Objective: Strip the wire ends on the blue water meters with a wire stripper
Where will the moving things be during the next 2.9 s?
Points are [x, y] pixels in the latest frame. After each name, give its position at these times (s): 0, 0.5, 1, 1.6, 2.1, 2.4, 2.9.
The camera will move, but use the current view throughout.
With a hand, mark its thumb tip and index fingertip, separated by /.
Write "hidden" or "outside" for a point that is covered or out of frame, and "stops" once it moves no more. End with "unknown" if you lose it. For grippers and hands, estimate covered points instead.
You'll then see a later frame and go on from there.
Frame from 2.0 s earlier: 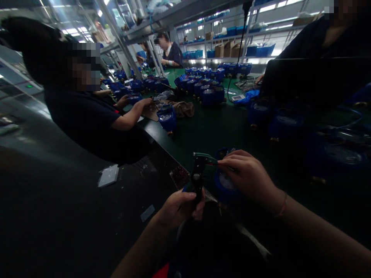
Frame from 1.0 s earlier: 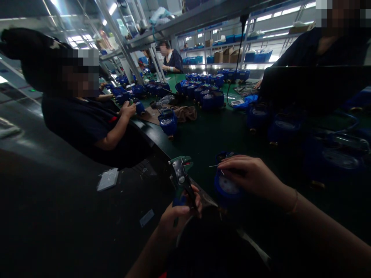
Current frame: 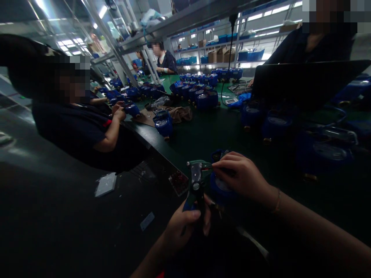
green and black wire stripper: [196, 188] [195, 187] [185, 185] [207, 154] [226, 142] stops
blue water meter: [222, 181] [222, 181] [222, 181] [222, 181] [217, 184] [220, 180] [189, 145]
left hand: [199, 213]/[209, 204] [197, 212]/[208, 205] [191, 209]/[199, 193] [209, 148]/[203, 139] [224, 202]/[208, 179] [227, 201]/[207, 175] [193, 155]/[180, 148]
right hand: [215, 170]/[211, 169] [215, 171]/[210, 169] [214, 170]/[209, 168] [216, 173]/[207, 160] [216, 175]/[208, 164] [219, 172]/[212, 162] [202, 205]/[192, 203]

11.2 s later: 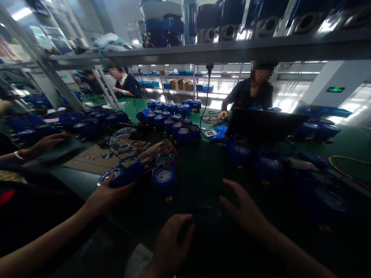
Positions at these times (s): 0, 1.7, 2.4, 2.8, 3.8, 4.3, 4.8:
green and black wire stripper: [200, 214] [199, 171] stops
blue water meter: [239, 152] [232, 214] [200, 229] [204, 229] [203, 230] [219, 220] [220, 224]
left hand: [190, 226]/[193, 217] [226, 262]/[210, 203] [205, 255]/[182, 216] [211, 255]/[184, 220] unknown
right hand: [224, 200]/[226, 181] [230, 246]/[237, 218] [204, 273]/[206, 240] [221, 254]/[217, 234] [218, 220]/[216, 196] [226, 209]/[231, 190] [227, 208]/[233, 189]

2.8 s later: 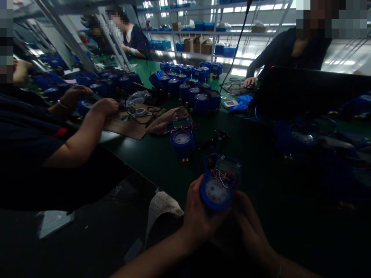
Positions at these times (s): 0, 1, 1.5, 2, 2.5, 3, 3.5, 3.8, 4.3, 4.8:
blue water meter: [218, 188] [220, 187] [235, 183] [235, 185] [235, 185] [234, 186] [235, 185] [237, 181] [234, 182] [234, 182]
right hand: [235, 208]/[232, 193] [238, 180]/[238, 159] [246, 173]/[255, 156] [248, 172]/[257, 156] [247, 172]/[256, 156] [247, 173]/[257, 156] [246, 175]/[252, 155] [261, 167]/[261, 158] [228, 174]/[223, 170] [227, 177]/[225, 177]

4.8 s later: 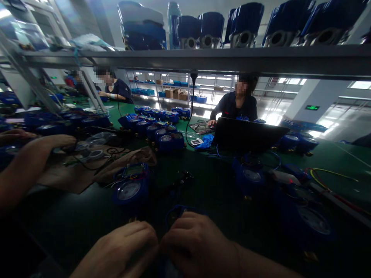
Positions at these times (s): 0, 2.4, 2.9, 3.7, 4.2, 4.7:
green and black wire stripper: [179, 183] [146, 253] outside outside outside outside
right hand: [163, 254]/[163, 254] [164, 248]/[163, 248] [164, 245]/[159, 244] [164, 248]/[159, 248] stops

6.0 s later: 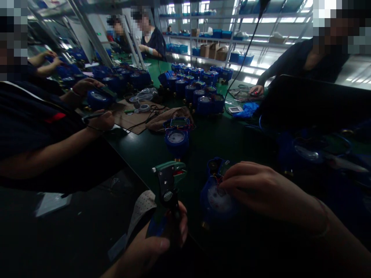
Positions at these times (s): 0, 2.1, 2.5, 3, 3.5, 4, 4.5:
green and black wire stripper: [168, 199] hidden [192, 191] [189, 197] stops
right hand: [233, 189]/[220, 190] [227, 172]/[219, 167] [222, 176]/[214, 176] [224, 179]/[214, 179] [222, 179]/[217, 179] stops

